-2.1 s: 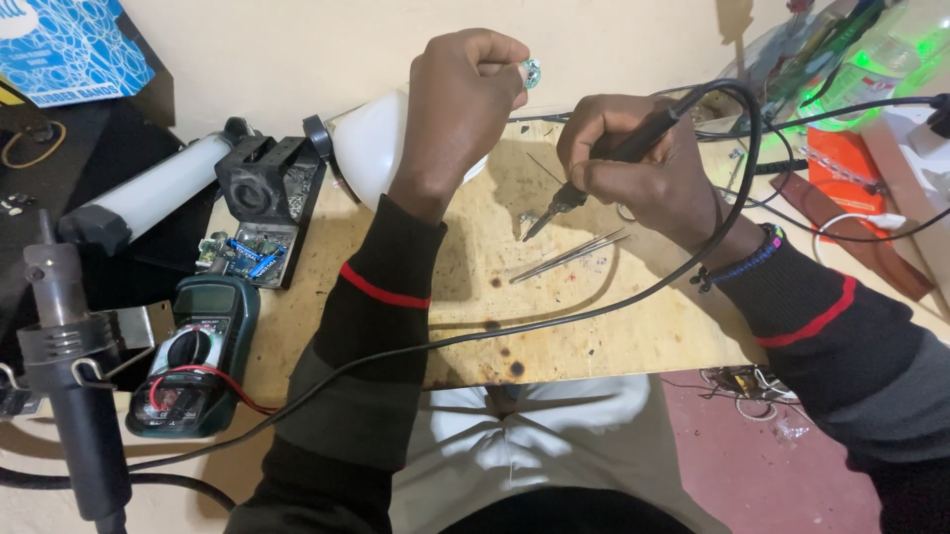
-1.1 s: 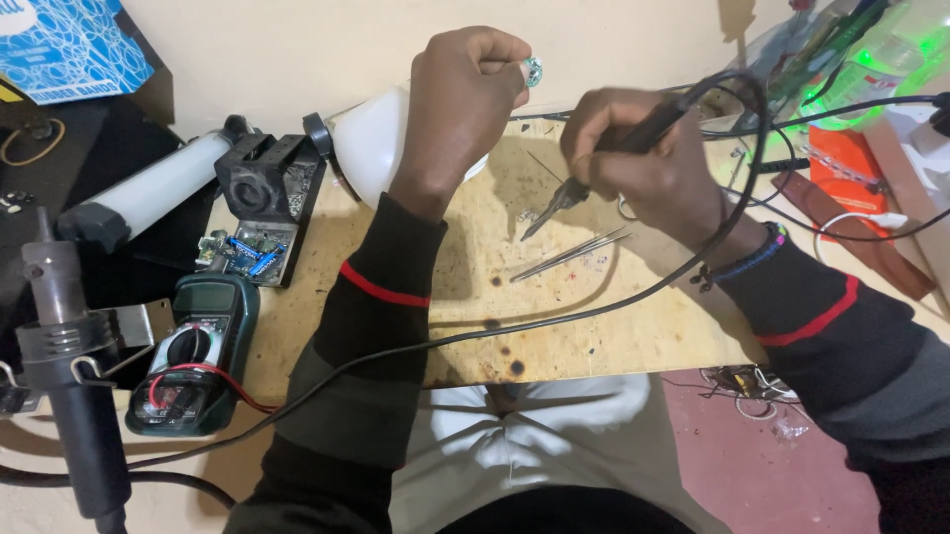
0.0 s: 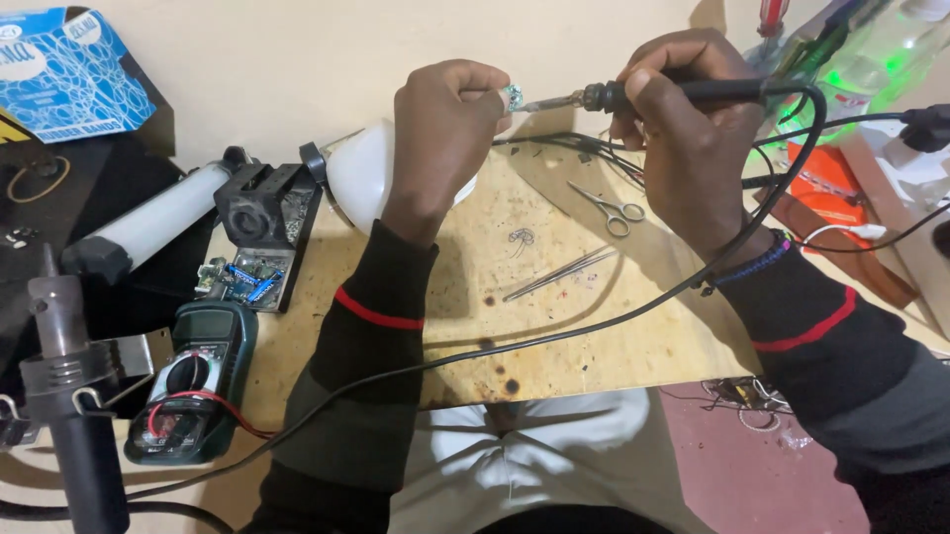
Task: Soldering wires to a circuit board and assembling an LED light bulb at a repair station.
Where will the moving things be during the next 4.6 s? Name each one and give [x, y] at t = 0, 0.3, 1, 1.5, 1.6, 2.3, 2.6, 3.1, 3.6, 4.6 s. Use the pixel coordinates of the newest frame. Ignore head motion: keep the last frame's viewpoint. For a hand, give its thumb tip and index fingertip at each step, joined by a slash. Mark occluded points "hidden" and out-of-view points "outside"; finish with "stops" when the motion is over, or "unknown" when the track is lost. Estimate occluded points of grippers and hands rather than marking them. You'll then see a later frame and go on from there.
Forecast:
black soldering iron: [653, 93] [651, 95] [649, 100] [636, 112] [633, 114] [640, 111] [634, 113] [629, 116] [624, 123] [646, 109]
right hand: [636, 75]/[640, 80] [629, 75]/[635, 80] [624, 82]/[631, 89] [610, 97]/[619, 100] [608, 99]/[614, 104] [617, 94]/[624, 99] [612, 93]/[621, 101] [605, 93]/[614, 108] [602, 97]/[607, 115] [625, 89]/[631, 101]

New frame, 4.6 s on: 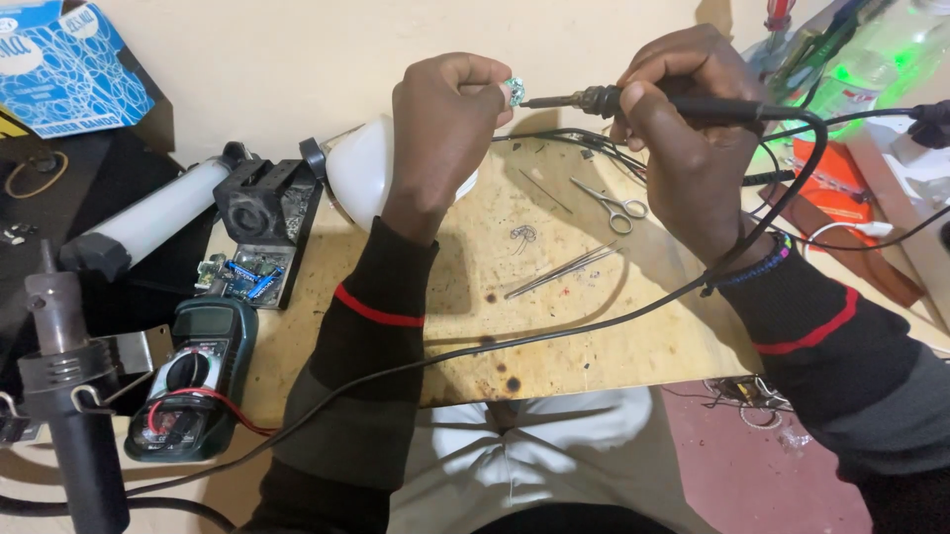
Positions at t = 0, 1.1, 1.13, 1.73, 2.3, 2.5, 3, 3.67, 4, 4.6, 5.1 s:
black soldering iron: [650, 104] [658, 74] [654, 75] [629, 85] [626, 86] [625, 86] [623, 88] [616, 97] [653, 77] [646, 81] [624, 93]
small round circuit board: [515, 90] [491, 72] [488, 73] [492, 84] [490, 85] [492, 86] [494, 86] [493, 89] [493, 87] [492, 83] [499, 89]
left hand: [499, 90]/[513, 77] [469, 72]/[488, 58] [467, 74]/[486, 59] [474, 89]/[491, 70] [474, 88]/[492, 75] [477, 88]/[495, 78] [476, 90]/[494, 76] [475, 88]/[494, 76] [468, 95]/[491, 73] [472, 88]/[495, 71] [463, 96]/[502, 71]
right hand: [629, 83]/[635, 95] [619, 69]/[650, 59] [617, 70]/[649, 59] [596, 85]/[626, 74] [595, 83]/[621, 74] [593, 84]/[620, 74] [589, 88]/[618, 76] [583, 102]/[609, 86] [622, 76]/[652, 65] [612, 82]/[646, 68] [586, 85]/[603, 78]

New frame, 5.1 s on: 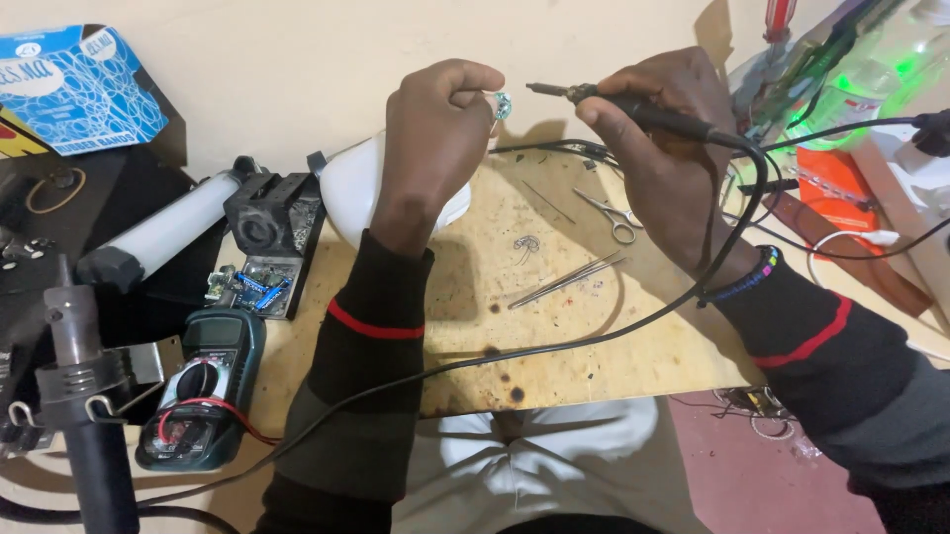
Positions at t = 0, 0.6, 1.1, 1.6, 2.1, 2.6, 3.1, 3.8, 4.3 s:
black soldering iron: [623, 107] [622, 106] [579, 115] [543, 117] [593, 123] [595, 111] [617, 89] [602, 112] [614, 106]
small round circuit board: [502, 104] [504, 92] [500, 100] [511, 118] [507, 103] [533, 120] [534, 134] [544, 146] [557, 137]
left hand: [466, 111]/[504, 86] [478, 100]/[512, 74] [478, 101]/[508, 80] [490, 119]/[520, 101] [477, 101]/[515, 87] [529, 157]/[534, 105] [529, 177]/[543, 121] [516, 159]/[525, 82] [520, 147]/[529, 125]
right hand: [585, 100]/[603, 93] [585, 124]/[587, 91] [568, 141]/[549, 136] [554, 160]/[519, 144] [549, 156]/[554, 133] [542, 162]/[563, 116] [566, 139]/[576, 100] [550, 162]/[570, 117] [557, 153]/[580, 113]

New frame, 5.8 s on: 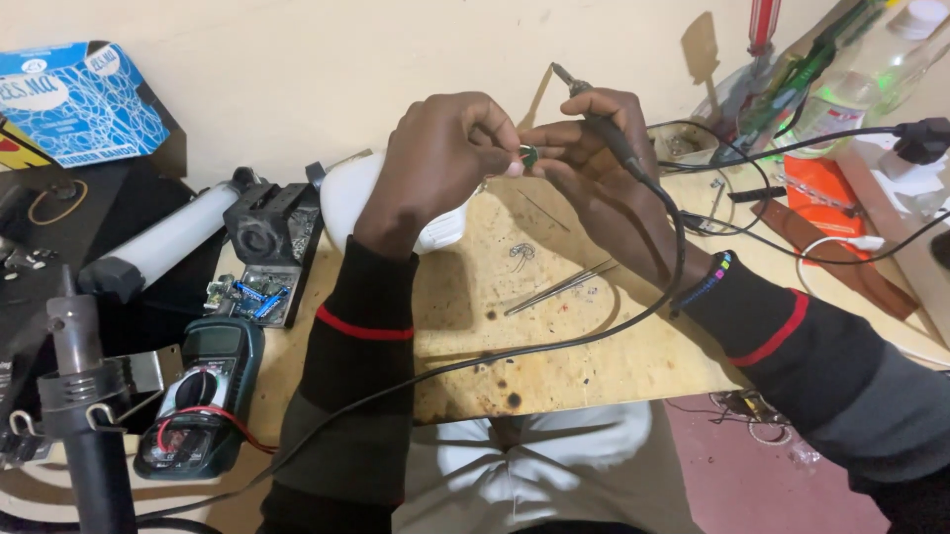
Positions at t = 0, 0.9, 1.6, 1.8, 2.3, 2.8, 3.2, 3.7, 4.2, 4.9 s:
left hand: [519, 159]/[516, 161] [517, 163]/[515, 156] [517, 172]/[513, 164] [515, 173]/[510, 158] [511, 174]/[506, 149] [504, 175]/[514, 154] [505, 177]/[516, 155] [509, 174]/[516, 153] [515, 167]/[515, 151] [507, 165]/[510, 154]
right hand: [548, 165]/[568, 115] [543, 174]/[568, 124] [537, 176]/[564, 125] [541, 178]/[566, 127] [534, 178]/[564, 124] [536, 178]/[564, 123] [539, 178]/[563, 125] [563, 192]/[561, 123] [562, 168]/[559, 125] [547, 185]/[555, 135]

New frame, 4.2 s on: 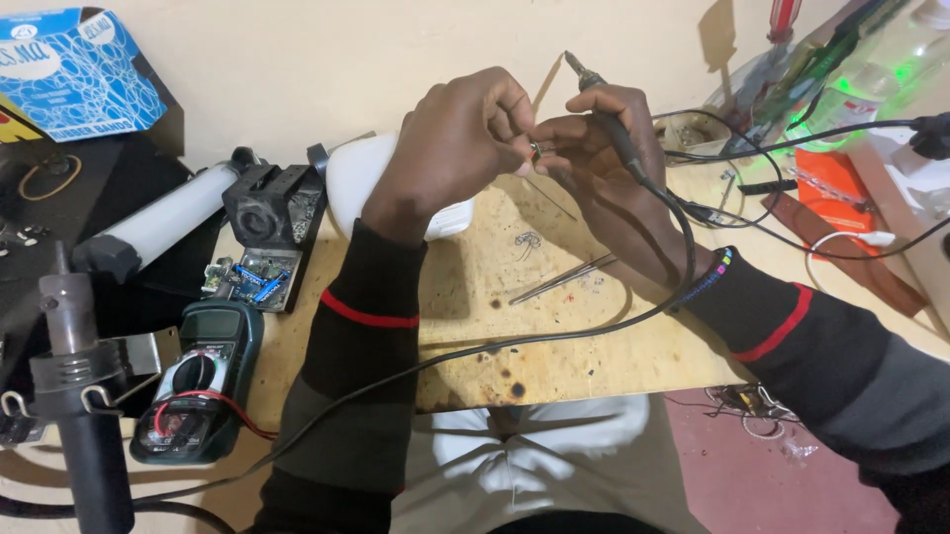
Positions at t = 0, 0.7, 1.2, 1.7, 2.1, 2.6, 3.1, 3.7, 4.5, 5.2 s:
black soldering iron: [609, 117] [606, 117] [603, 123] [607, 121] [613, 118] [628, 105] [605, 113] [573, 129] [528, 168] [615, 102]
small round circuit board: [536, 151] [533, 146] [536, 152] [537, 145] [546, 145] hidden hidden hidden hidden [556, 148]
white LED light bulb: [384, 185] [384, 185] [384, 185] [384, 185] [384, 185] [384, 185] [384, 185] [384, 185] [403, 197] [404, 197]
left hand: [526, 152]/[527, 135] [518, 149]/[522, 138] [510, 149]/[521, 138] [518, 150]/[528, 141] [526, 140]/[539, 129] [533, 152]/[540, 129] [528, 166]/[548, 140] [506, 141]/[514, 135] [491, 124]/[487, 119] [514, 159]/[534, 148]
right hand: [577, 153]/[575, 108] [562, 169]/[571, 117] [540, 163]/[565, 125] [548, 159]/[574, 118] [563, 150]/[580, 115] [554, 154]/[588, 98] [548, 167]/[570, 109] [549, 157]/[539, 132] [507, 214]/[507, 177] [544, 163]/[576, 102]

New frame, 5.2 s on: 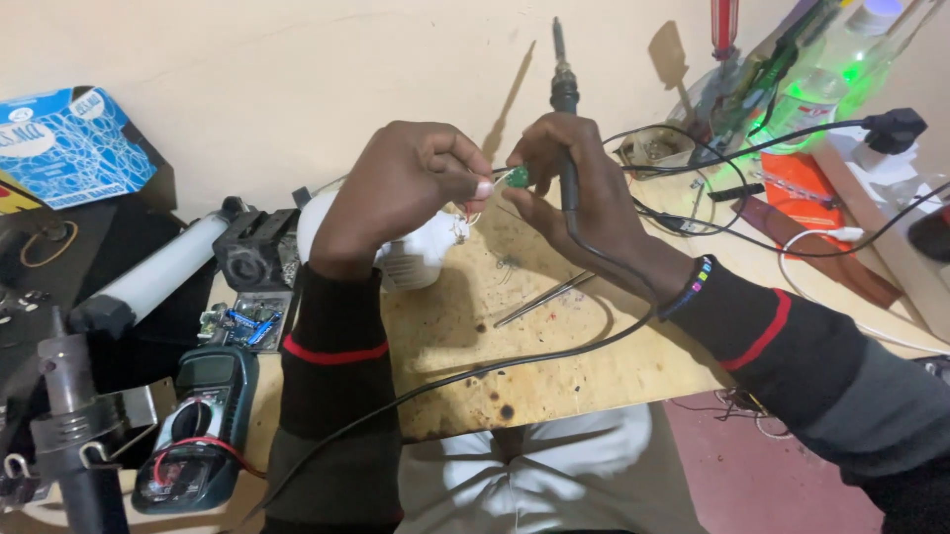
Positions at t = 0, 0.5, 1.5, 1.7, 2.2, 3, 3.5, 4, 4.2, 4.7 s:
black soldering iron: [566, 131] [558, 135] [545, 149] stops
small round circuit board: [517, 177] [512, 182] [499, 192] stops
left hand: [479, 190]/[498, 178] [486, 193]/[501, 183] [494, 192]/[486, 201] [494, 193]/[484, 202] [491, 195]/[487, 205] [493, 194]/[488, 201] [489, 195]/[489, 201] stops
right hand: [508, 191]/[529, 134] [502, 195]/[523, 130] [494, 206]/[511, 148] [496, 209]/[511, 147] [494, 208]/[509, 149] [493, 210]/[510, 149] [497, 211]/[509, 153] stops

